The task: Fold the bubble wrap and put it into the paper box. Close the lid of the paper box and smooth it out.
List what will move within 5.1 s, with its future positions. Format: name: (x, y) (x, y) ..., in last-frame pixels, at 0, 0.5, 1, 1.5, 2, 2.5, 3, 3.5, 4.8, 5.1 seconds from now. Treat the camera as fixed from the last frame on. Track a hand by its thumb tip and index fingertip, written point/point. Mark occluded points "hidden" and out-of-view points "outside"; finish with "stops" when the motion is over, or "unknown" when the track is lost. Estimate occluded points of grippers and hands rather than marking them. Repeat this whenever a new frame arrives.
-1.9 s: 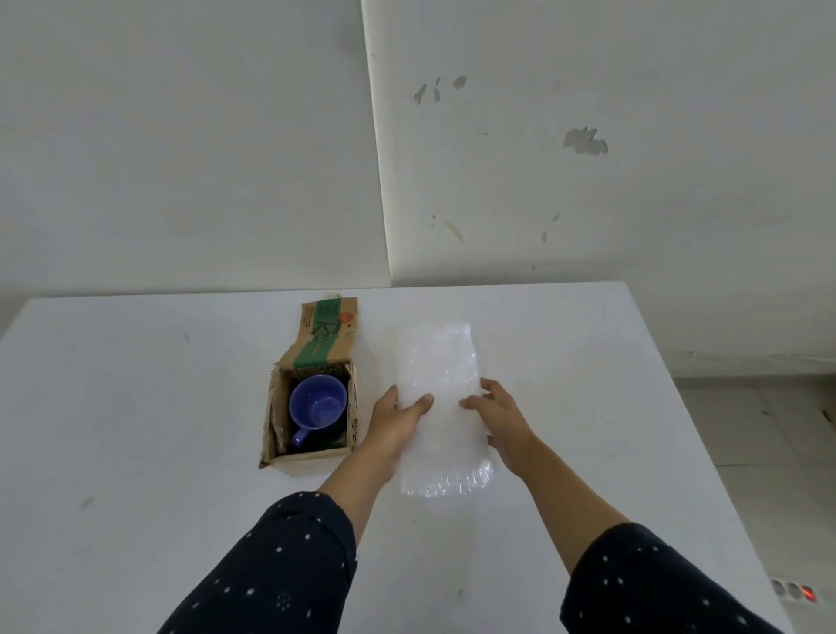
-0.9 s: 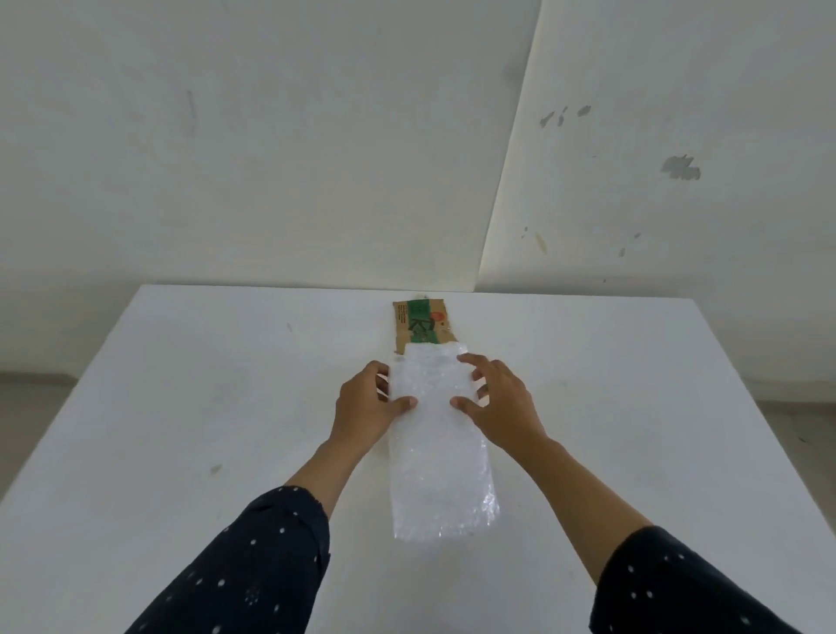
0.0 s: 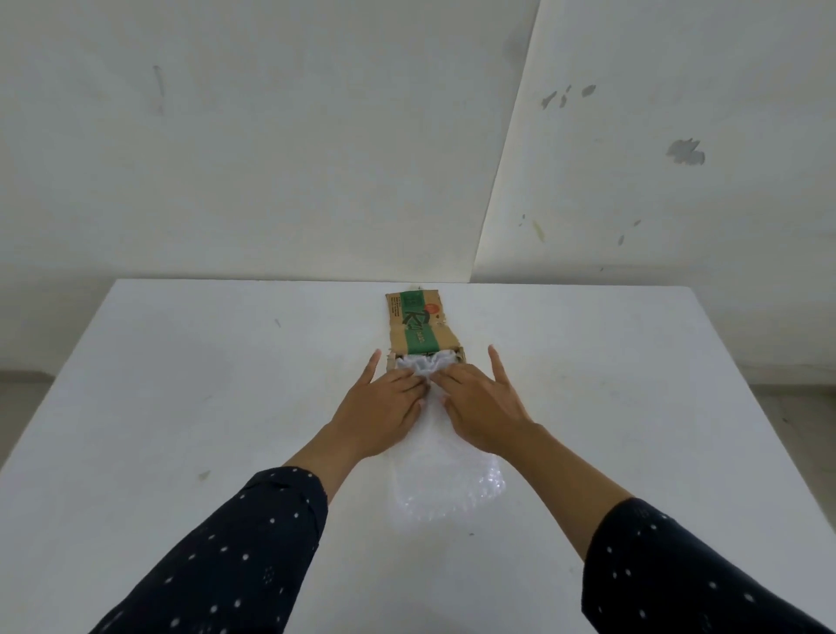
clear bubble wrap sheet: (439, 438) (439, 440) (440, 402) (436, 396) stops
left hand: (421, 401)/(424, 386) (397, 454)/(434, 408) (429, 403)/(399, 423) (413, 387)/(401, 356) (422, 392)/(422, 391) (426, 423)/(418, 393) (405, 399)/(411, 391) (426, 402)/(421, 362) (399, 324)/(398, 328) (387, 297)/(401, 325)
right hand: (448, 398)/(434, 379) (460, 398)/(434, 389) (455, 445)/(456, 416) (454, 410)/(478, 403) (457, 427)/(456, 393) (459, 420)/(442, 386) (446, 414)/(444, 383) (451, 396)/(440, 382) (475, 311)/(467, 312) (488, 291)/(462, 313)

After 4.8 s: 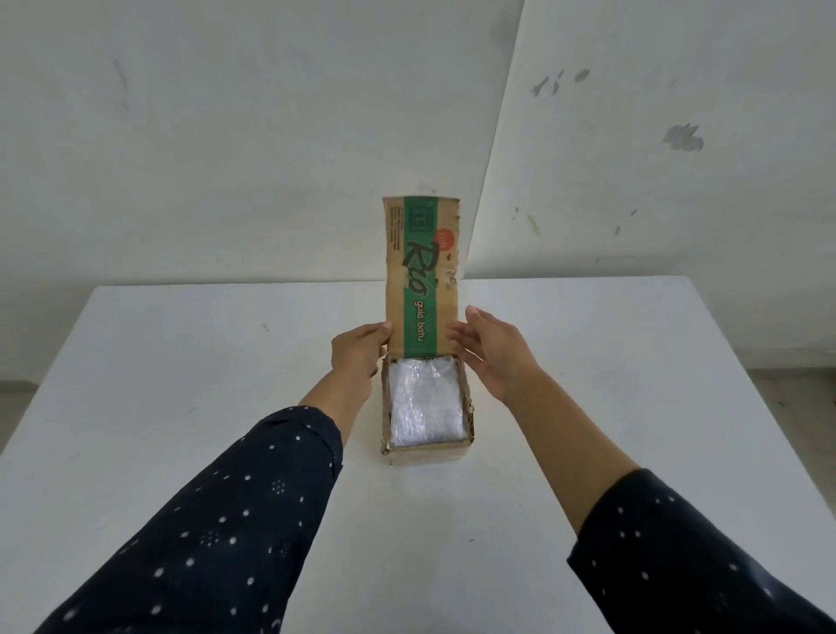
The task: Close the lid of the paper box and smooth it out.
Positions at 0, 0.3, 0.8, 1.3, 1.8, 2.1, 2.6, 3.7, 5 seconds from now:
brown cardboard box with lid: (426, 386) (427, 390) (432, 431) (429, 431) (425, 423) (419, 387) (416, 352) (420, 370) (425, 397)
left hand: (391, 327)/(390, 331) (376, 300)/(392, 329) (405, 424)/(385, 390) (410, 428)/(378, 391) (421, 438)/(380, 369) (424, 387)/(385, 338) (418, 344)/(381, 314) (426, 382)/(392, 349) (413, 400)/(388, 391)
right hand: (469, 312)/(461, 312) (482, 292)/(455, 315) (462, 426)/(458, 404) (455, 423)/(453, 395) (432, 424)/(454, 379) (433, 358)/(462, 337) (412, 367)/(446, 333) (435, 416)/(456, 351) (428, 404)/(460, 392)

